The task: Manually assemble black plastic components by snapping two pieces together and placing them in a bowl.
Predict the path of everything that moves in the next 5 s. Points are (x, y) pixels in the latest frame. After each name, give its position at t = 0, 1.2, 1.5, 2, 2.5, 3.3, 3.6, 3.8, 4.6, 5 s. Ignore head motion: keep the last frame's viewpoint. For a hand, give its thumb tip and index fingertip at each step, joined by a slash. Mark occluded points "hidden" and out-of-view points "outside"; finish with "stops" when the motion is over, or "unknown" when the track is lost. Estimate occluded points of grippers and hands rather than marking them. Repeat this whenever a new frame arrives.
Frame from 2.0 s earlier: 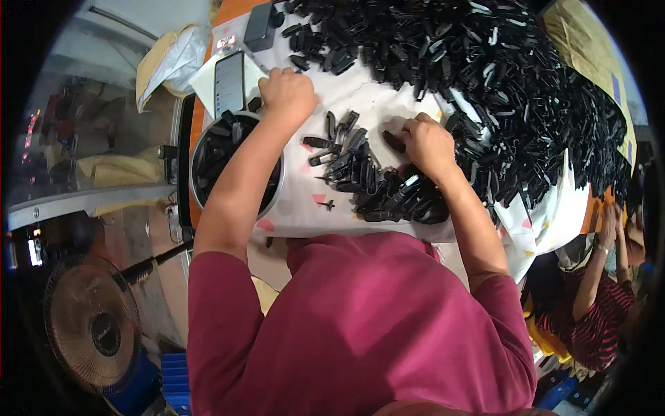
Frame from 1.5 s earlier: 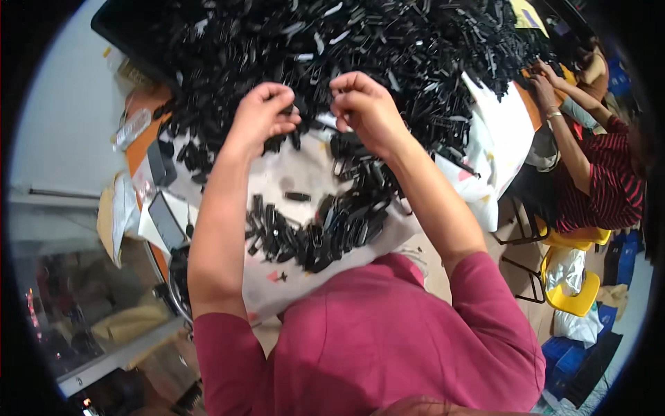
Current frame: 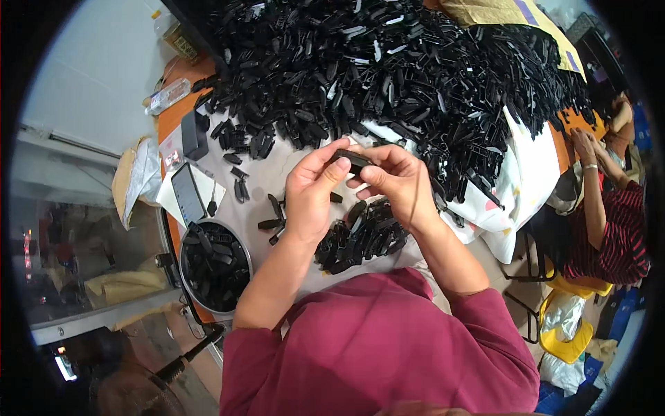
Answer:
round steel bowl: (215, 266) (169, 285) (165, 304) (140, 282) (222, 267) stops
batch of assembled black plastic clips: (214, 266) (171, 281) (163, 296) hidden hidden hidden hidden hidden hidden hidden
left hand: (344, 160)/(345, 140) (161, 306)/(167, 301) (142, 306)/(144, 309) (123, 303)/(125, 304) (189, 242)/(173, 229) (310, 114)/(290, 100) (324, 154)/(308, 135) (332, 188)/(317, 162) (340, 225)/(336, 219) (341, 224)/(338, 214)
right hand: (365, 161)/(362, 152) (352, 144)/(345, 143) (345, 152)/(339, 151) (329, 173)/(324, 170) (262, 190)/(253, 177) (365, 70)/(371, 49) (349, 131)/(346, 108) (348, 154)/(342, 131) (364, 195)/(373, 184) (382, 180)/(379, 168)

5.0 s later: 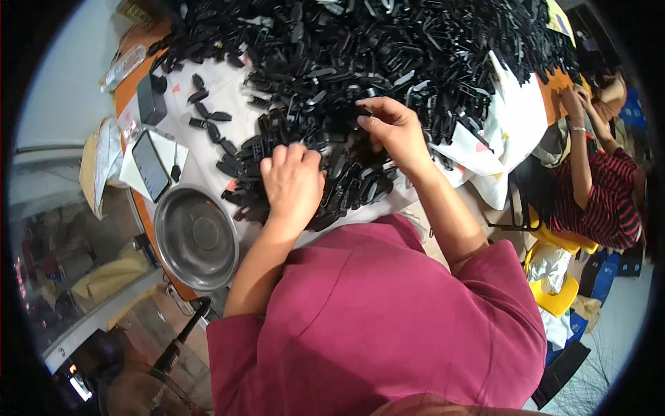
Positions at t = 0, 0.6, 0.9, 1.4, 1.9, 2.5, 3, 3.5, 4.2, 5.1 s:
black plastic clip body: hidden (334, 108) (340, 113) (371, 81) (380, 74) (384, 71) hidden hidden hidden hidden
black plastic clip cover: (361, 112) (368, 100) (359, 115) (385, 82) hidden hidden hidden hidden hidden hidden
black plastic clip body: hidden hidden hidden hidden hidden hidden hidden (283, 156) (294, 152) (309, 126)
black plastic clip cover: hidden hidden hidden hidden hidden hidden hidden hidden (335, 134) (332, 113)
left hand: (317, 172)/(313, 161) (338, 110)/(324, 97) (343, 119)/(339, 92) (371, 88)/(365, 68) (373, 80)/(372, 59) (394, 74)/(388, 53) (314, 152)/(315, 145) (284, 161)/(274, 145) (309, 159)/(298, 127) (321, 132)/(310, 112)
right hand: (361, 120)/(357, 108) (361, 118)/(368, 93) (353, 142)/(364, 106) (382, 105)/(390, 91) (407, 92)/(397, 66) (401, 83)/(402, 60) (361, 163)/(353, 154) (328, 174)/(331, 163) (331, 142)/(332, 120) (351, 113)/(338, 92)

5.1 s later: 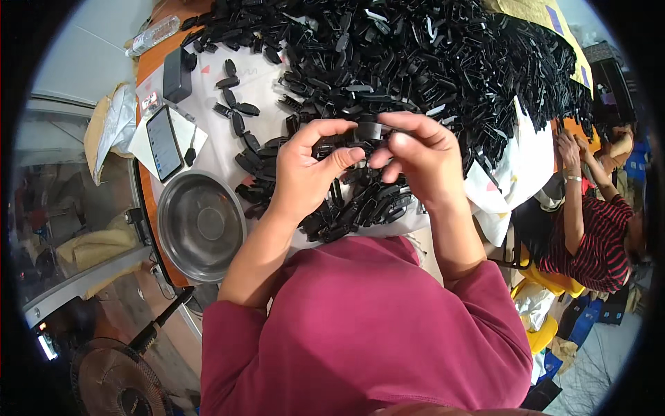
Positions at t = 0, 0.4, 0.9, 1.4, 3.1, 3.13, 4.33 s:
black plastic clip body: (348, 139) (348, 144) (355, 151) (362, 142) hidden hidden hidden
black plastic clip cover: (373, 132) (397, 125) (382, 150) hidden hidden hidden hidden
black plastic clip cover: hidden hidden hidden hidden (364, 143) (364, 140) (346, 160)
left hand: (359, 148)/(351, 127) (361, 155)/(354, 129) (357, 159)/(354, 137) (362, 157)/(354, 128) (316, 161)/(315, 144) (320, 162)/(321, 144) (332, 172)/(320, 147)
right hand: (392, 136)/(382, 113) (404, 128)/(396, 92) (395, 132)/(390, 132) (372, 151)/(375, 134) (362, 156)/(361, 142) (364, 152)/(364, 139) (352, 170)/(343, 146)

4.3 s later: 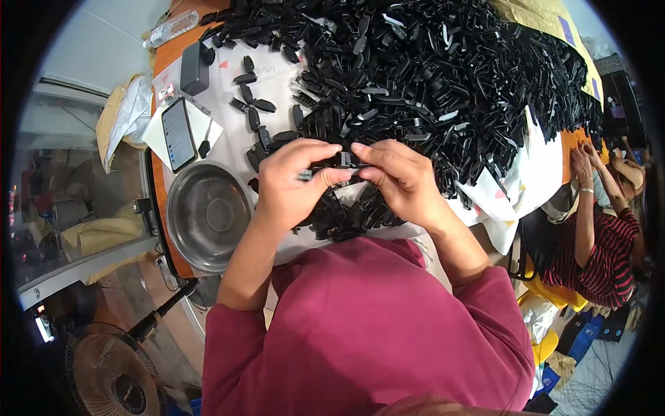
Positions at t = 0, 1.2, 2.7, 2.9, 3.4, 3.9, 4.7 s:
black plastic clip body: (338, 161) (285, 156) hidden hidden hidden hidden hidden
black plastic clip body: hidden hidden (355, 160) (362, 153) (381, 148) (381, 153) hidden
black plastic clip cover: hidden hidden (379, 139) (391, 133) (401, 153) hidden hidden
left hand: (344, 174)/(334, 148) (267, 123)/(280, 133) (349, 162)/(345, 124) (380, 172)/(372, 140) (384, 167)/(370, 138) (382, 173)/(370, 146) (236, 184)/(228, 170)
right hand: (364, 173)/(356, 149) (349, 193)/(352, 181) (378, 151)/(380, 133) (390, 150)/(388, 128) (416, 159)/(408, 136) (409, 167)/(395, 147) (388, 152)/(391, 129)

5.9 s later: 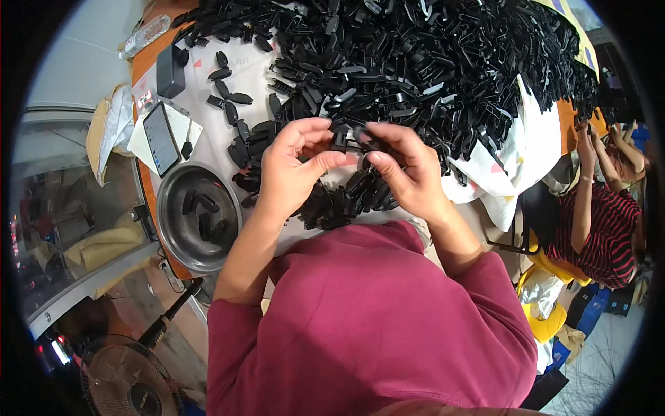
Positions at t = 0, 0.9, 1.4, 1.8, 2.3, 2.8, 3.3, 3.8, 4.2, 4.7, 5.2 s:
black plastic clip body: (342, 139) (338, 165) hidden hidden hidden hidden hidden hidden hidden hidden hidden
black plastic clip body: hidden hidden hidden (306, 133) (321, 131) (335, 147) (314, 172) hidden hidden hidden hidden
black plastic clip cover: hidden hidden hidden (354, 116) (365, 125) (354, 144) hidden hidden hidden hidden hidden
black plastic clip body: hidden hidden hidden hidden hidden hidden hidden hidden (294, 145) (325, 135) (333, 135)
black plastic clip cover: hidden hidden hidden hidden hidden hidden hidden hidden (371, 112) (343, 135) hidden
left hand: (340, 146)/(330, 132) (323, 163)/(329, 151) (292, 114)/(280, 116) (303, 122)/(310, 110) (330, 142)/(321, 114) (327, 162)/(328, 132) (293, 161)/(307, 155) (312, 126)/(309, 117) (305, 122)/(308, 108) (330, 146)/(320, 119) (341, 148)/(330, 114)
right hand: (374, 153)/(379, 116) (345, 181)/(346, 163) (358, 153)/(363, 145) (355, 123)/(353, 87) (378, 115)/(368, 99) (356, 132)/(360, 138) (324, 185)/(326, 176) (339, 155)/(340, 147) (365, 116)/(367, 77) (349, 127)/(345, 122) (345, 137)/(347, 115)

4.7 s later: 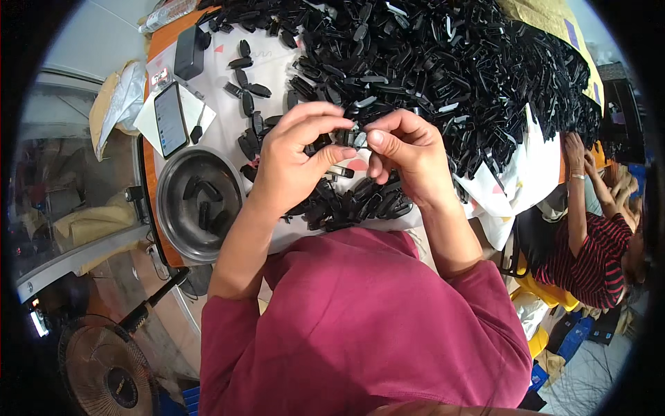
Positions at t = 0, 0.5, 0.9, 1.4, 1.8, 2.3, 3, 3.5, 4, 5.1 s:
black plastic clip body: hidden hidden hidden hidden (303, 136) (326, 144) (344, 155) (339, 140) hidden hidden
black plastic clip cover: hidden hidden hidden hidden (341, 142) (379, 134) (365, 158) hidden hidden hidden
left hand: (351, 149)/(345, 121) (362, 152)/(354, 117) (224, 171)/(214, 163) (345, 136)/(334, 134) (292, 131)/(303, 119) (335, 158)/(330, 129) (344, 168)/(347, 136) (337, 144)/(337, 124) (299, 153)/(301, 148) (329, 147)/(328, 133)
right hand: (374, 133)/(369, 127) (364, 142)/(368, 121) (386, 136)/(387, 124) (365, 159)/(361, 148) (344, 152)/(336, 131) (381, 145)/(366, 96) (372, 142)/(375, 151) (352, 146)/(358, 131) (334, 153)/(337, 147) (360, 142)/(356, 125)

